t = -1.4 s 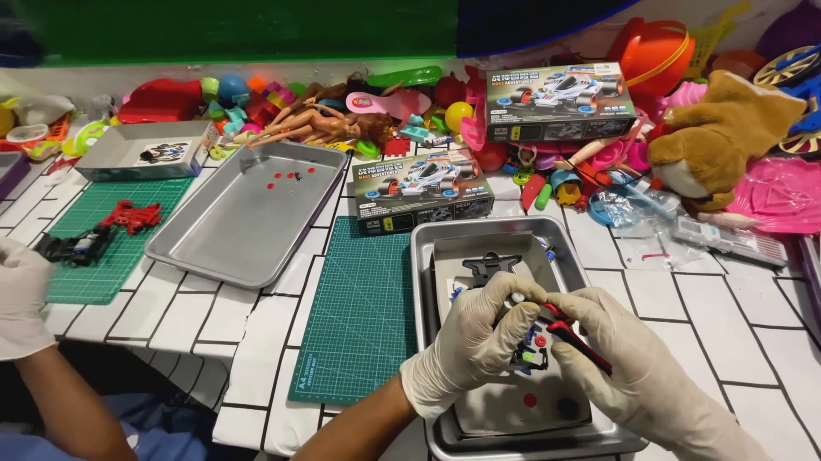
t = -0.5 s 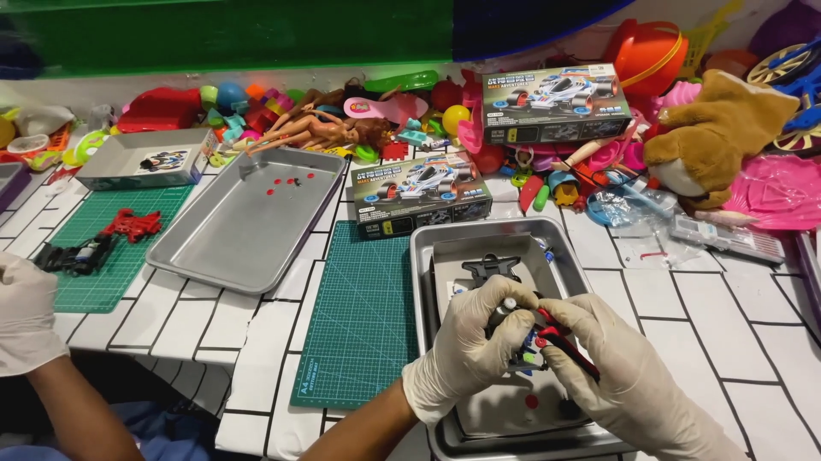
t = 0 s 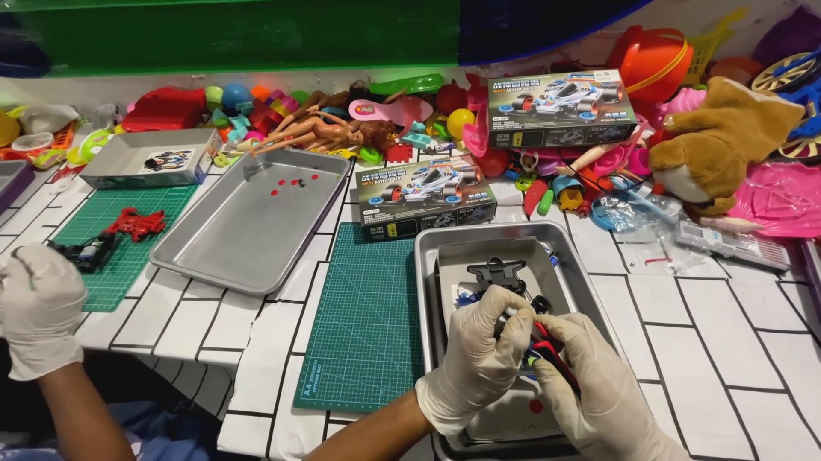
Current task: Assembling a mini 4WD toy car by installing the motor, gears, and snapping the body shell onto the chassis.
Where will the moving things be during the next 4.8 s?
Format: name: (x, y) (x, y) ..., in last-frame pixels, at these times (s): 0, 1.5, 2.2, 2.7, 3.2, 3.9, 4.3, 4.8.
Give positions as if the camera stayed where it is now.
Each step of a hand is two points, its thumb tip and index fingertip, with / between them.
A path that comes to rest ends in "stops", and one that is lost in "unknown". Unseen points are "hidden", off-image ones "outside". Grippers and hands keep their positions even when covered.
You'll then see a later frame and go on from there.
red-handled pliers: (549, 348) (692, 354) (754, 420) (674, 378) (638, 334) stops
black toy car chassis: (498, 279) (498, 279) (498, 279) (498, 279) (511, 320) (545, 278) (528, 251) (540, 250)
small silver motor: (505, 318) hidden hidden hidden (472, 387) stops
left hand: (520, 309)/(526, 320) (485, 315)/(466, 325) (465, 387)/(472, 392) (495, 362)/(473, 354) (480, 287)/(471, 266) (520, 322)/(519, 275) (521, 290)/(517, 270) (531, 303)/(525, 264)
right hand: (541, 365)/(532, 321) (627, 329)/(613, 309) (596, 308)/(586, 319) (590, 318)/(577, 309) (520, 317)/(524, 306) (550, 286)/(554, 284) (538, 291)/(534, 282) (538, 291)/(534, 270)

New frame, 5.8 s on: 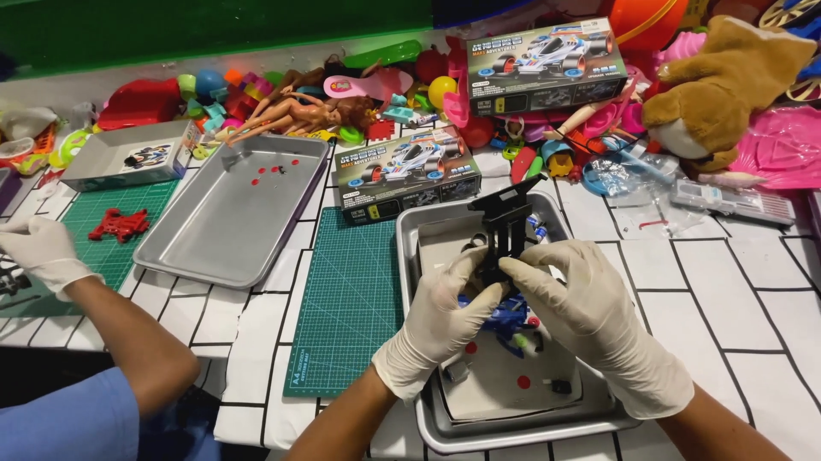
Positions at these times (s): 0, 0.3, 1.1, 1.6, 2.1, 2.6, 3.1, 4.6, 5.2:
black toy car chassis: (503, 230) (521, 245) (523, 245) (503, 248) (523, 249) (517, 281) (517, 296) (511, 312) (507, 315)
left hand: (500, 280)/(498, 249) (511, 286)/(514, 254) (512, 289)/(514, 254) (499, 272)/(499, 239) (504, 284)/(504, 241) (498, 284)/(501, 267) (516, 302)/(514, 273) (518, 299)/(509, 275) (513, 296)/(507, 273)
right hand: (526, 265)/(504, 260) (527, 265)/(512, 268) (530, 267)/(521, 273) (534, 263)/(533, 262) (531, 260)/(546, 252) (520, 272)/(522, 273) (524, 276)/(521, 280) (516, 289)/(507, 270) (516, 293)/(507, 272)

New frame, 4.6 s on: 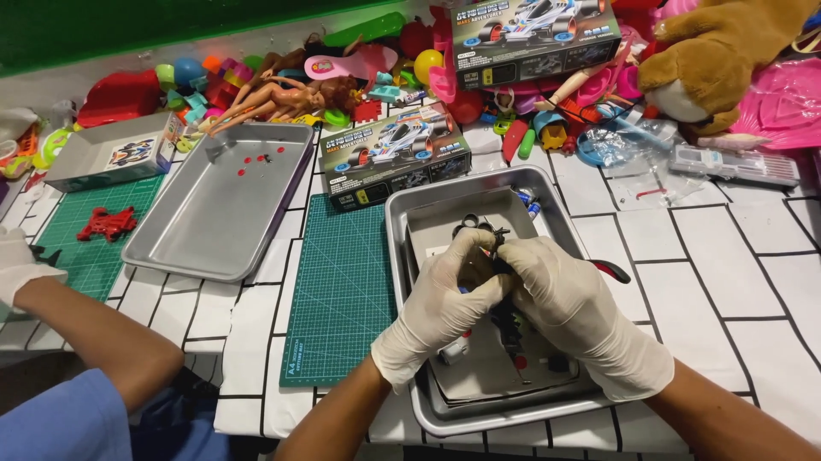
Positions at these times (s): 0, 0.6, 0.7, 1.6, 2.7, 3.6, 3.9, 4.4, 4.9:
black toy car chassis: (504, 292) (501, 295) (501, 297) (496, 298) (500, 300) (501, 304) (500, 305) (474, 263) (487, 270)
left hand: (512, 278)/(501, 253) (507, 275)/(500, 252) (510, 278)/(502, 255) (505, 280)/(504, 254) (512, 277)/(505, 248) (507, 263)/(498, 254) (508, 273)/(500, 251) (482, 246)/(473, 223) (504, 269)/(493, 241)
right hand: (509, 268)/(499, 249) (510, 271)/(500, 251) (512, 275)/(502, 254) (513, 269)/(504, 242) (506, 260)/(498, 239) (511, 265)/(497, 252) (520, 251)/(500, 248) (532, 244)/(510, 221) (513, 249)/(509, 244)

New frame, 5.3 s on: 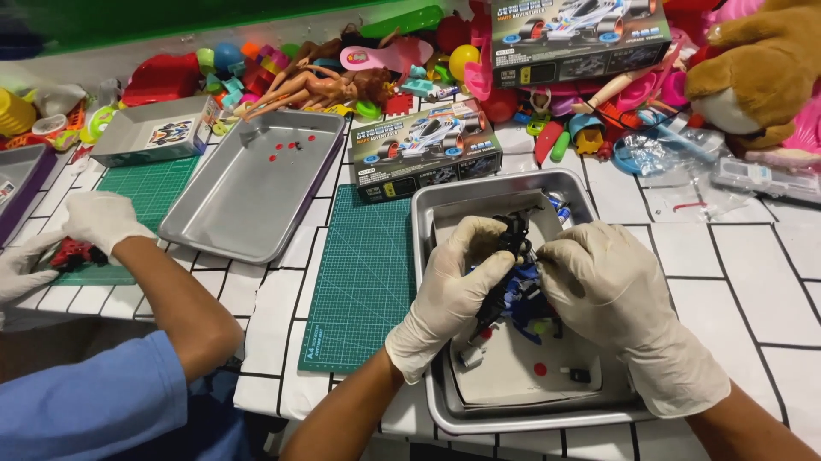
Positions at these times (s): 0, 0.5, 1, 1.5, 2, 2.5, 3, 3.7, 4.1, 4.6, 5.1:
black toy car chassis: (505, 266) (525, 275) (498, 253) (516, 282) (512, 285) (500, 286) (504, 291) (501, 324) stops
blue car body shell: (526, 295) (526, 295) (526, 295) (529, 285) (533, 275) (536, 266) (557, 234) (528, 243) (537, 252) (538, 283) (541, 333)
left hand: (515, 253)/(507, 232) (542, 282)/(530, 251) (485, 237)/(484, 227) (488, 242)/(475, 210) (464, 242)/(488, 215) (460, 246)/(491, 226) (463, 244)/(491, 227) (482, 241)/(493, 233) (463, 229)/(474, 219) (447, 222)/(444, 197) (430, 213)/(443, 209)
right hand: (545, 252)/(547, 249) (539, 265)/(542, 266) (556, 245)/(548, 233) (554, 258)/(535, 251) (542, 265)/(526, 256) (560, 250)/(562, 245) (587, 227)/(590, 225) (574, 227)/(580, 231) (575, 231)/(581, 235) (562, 244)/(566, 230) (570, 245)/(562, 213)

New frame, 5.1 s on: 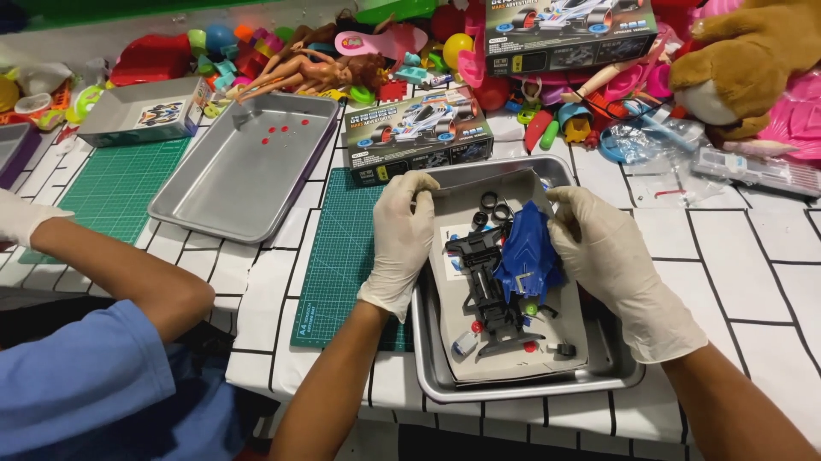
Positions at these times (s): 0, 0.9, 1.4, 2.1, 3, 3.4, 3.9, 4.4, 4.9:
black toy car chassis: (490, 289) (490, 289) (490, 289) (490, 289) (490, 289) (490, 289) (490, 289) (490, 289) (503, 320)
blue car body shell: (527, 256) (527, 256) (527, 256) (527, 256) (516, 267) (534, 235) (519, 260) (402, 270) (439, 271)
left hand: (422, 194)/(435, 190) (421, 186)/(434, 182) (436, 189)/(442, 180) (447, 197)/(449, 188) (477, 233)/(474, 226) (490, 253)/(483, 235) (514, 247)/(512, 237) (423, 250)/(412, 241) (448, 265)/(433, 232)
right hand: (557, 227)/(549, 196) (558, 219)/(556, 192) (560, 224)/(552, 191) (537, 235)/(543, 220) (566, 234)/(580, 229) (593, 200)/(608, 194) (552, 225)/(560, 208) (521, 267)/(521, 259) (507, 278)/(489, 252)

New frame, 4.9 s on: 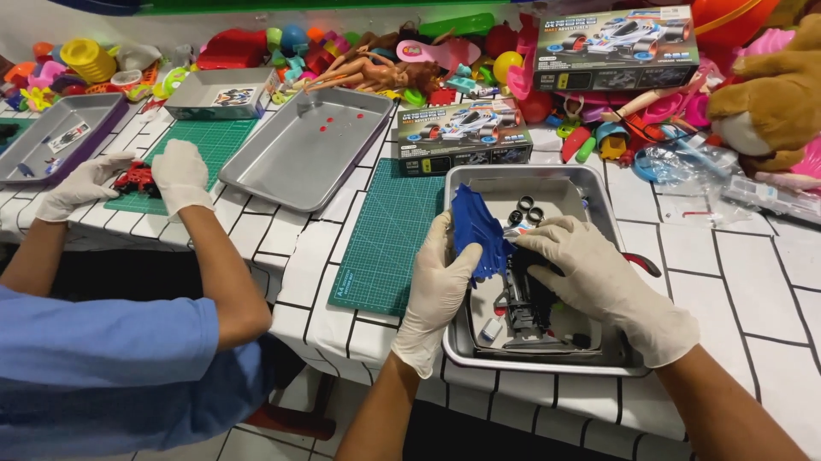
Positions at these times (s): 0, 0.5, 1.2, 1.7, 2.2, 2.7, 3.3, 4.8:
black toy car chassis: (523, 301) (574, 247) (596, 237) (595, 237) (572, 256) (462, 236) (428, 282) (438, 297)
blue car body shell: (478, 233) (468, 228) (524, 260) stops
left hand: (481, 243)/(471, 214) (465, 241)/(461, 209) (510, 247)/(506, 210) (520, 258)/(511, 229) (545, 274)/(539, 239) (467, 250)/(455, 251) (427, 294)/(418, 262) (430, 311)/(431, 283)
right hand: (531, 269)/(517, 243) (600, 218)/(608, 189) (618, 210)/(626, 180) (616, 209)/(625, 178) (583, 231)/(587, 201) (575, 242)/(578, 230) (550, 292)/(542, 277) (571, 260)/(562, 255)

